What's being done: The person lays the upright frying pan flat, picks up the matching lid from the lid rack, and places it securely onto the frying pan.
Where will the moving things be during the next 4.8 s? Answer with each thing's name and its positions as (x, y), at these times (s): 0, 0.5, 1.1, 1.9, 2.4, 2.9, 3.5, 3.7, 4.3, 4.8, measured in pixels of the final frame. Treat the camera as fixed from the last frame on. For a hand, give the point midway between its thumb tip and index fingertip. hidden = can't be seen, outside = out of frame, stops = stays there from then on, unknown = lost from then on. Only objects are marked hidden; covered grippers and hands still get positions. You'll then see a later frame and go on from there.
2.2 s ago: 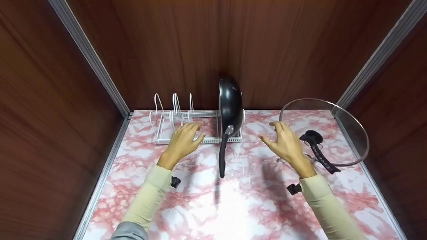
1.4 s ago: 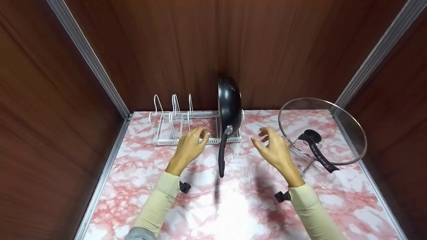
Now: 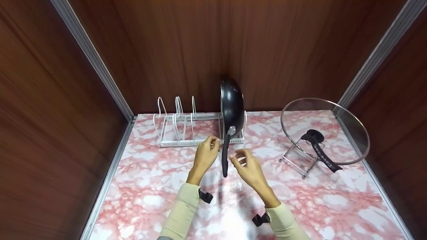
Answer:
left hand: (222, 138) (226, 138) (231, 137) (236, 137) stops
right hand: (236, 153) (230, 155) (224, 156) (223, 155) (222, 158) stops

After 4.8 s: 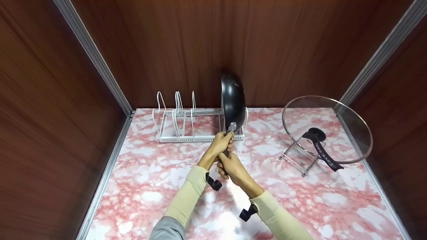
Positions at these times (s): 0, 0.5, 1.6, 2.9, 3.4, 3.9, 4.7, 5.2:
black frying pan: (233, 104) (232, 104) (232, 101) (237, 88) (238, 86) (240, 84) (243, 81) (245, 78)
left hand: (236, 133) (236, 133) (236, 130) (240, 125) (241, 124) (243, 123) (245, 124) (248, 124)
right hand: (221, 156) (222, 155) (221, 153) (225, 151) (227, 151) (228, 151) (229, 153) (231, 154)

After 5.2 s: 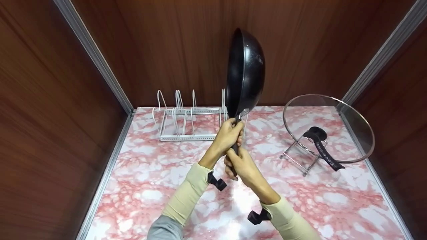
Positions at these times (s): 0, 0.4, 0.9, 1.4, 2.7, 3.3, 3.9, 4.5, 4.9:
black frying pan: (245, 77) (245, 75) (245, 75) (243, 76) (239, 81) (238, 83) (237, 85) (236, 87) (234, 91)
left hand: (247, 122) (248, 123) (248, 124) (248, 125) (249, 131) (248, 129) (247, 132) stops
right hand: (230, 153) (231, 155) (231, 157) (231, 159) (234, 162) (235, 162) (233, 163) (231, 167) (228, 169)

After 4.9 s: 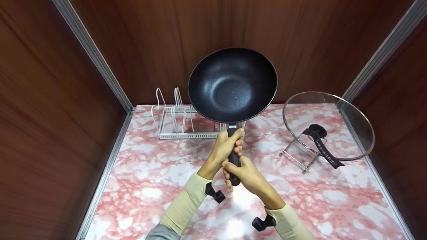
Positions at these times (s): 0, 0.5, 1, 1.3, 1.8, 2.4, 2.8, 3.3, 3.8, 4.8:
black frying pan: (233, 88) (232, 90) (231, 92) (231, 92) (232, 93) (231, 95) (234, 96) (234, 98) (234, 100) (240, 109)
left hand: (245, 132) (244, 133) (242, 135) (242, 135) (238, 137) (235, 139) (235, 141) (232, 142) (230, 146) (229, 154)
right hand: (227, 167) (225, 167) (224, 168) (222, 169) (223, 168) (246, 149) (263, 134) (277, 117) (280, 104) (279, 96)

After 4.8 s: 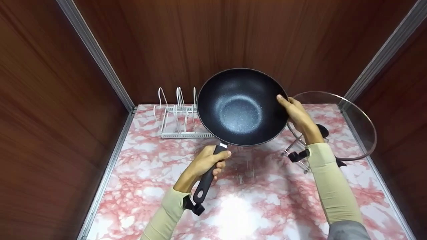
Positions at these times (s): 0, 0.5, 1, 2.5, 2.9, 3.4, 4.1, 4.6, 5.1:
black frying pan: (242, 109) (244, 111) (246, 114) (248, 119) (247, 123) (246, 129) (248, 135) (249, 140) (251, 142)
left hand: (231, 153) (230, 155) (229, 157) (221, 165) (217, 168) (213, 172) (209, 177) stops
right hand: (281, 96) (280, 103) (285, 106) (287, 114) (285, 119) (286, 122) (285, 123) (288, 127) (288, 132)

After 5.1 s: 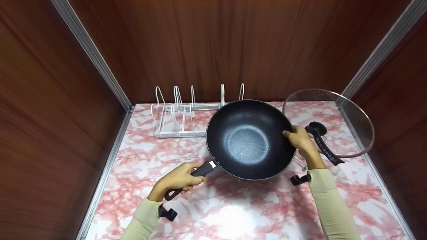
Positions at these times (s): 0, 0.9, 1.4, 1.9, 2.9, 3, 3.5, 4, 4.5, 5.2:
black frying pan: (250, 141) (249, 143) (248, 145) (247, 147) (246, 152) (246, 152) (246, 155) (244, 157) stops
left hand: (207, 177) (202, 174) (199, 170) (193, 169) (189, 166) stops
right hand: (286, 129) (286, 135) (286, 138) (287, 142) (285, 152) (285, 152) (283, 156) (281, 158) (280, 160) (279, 162)

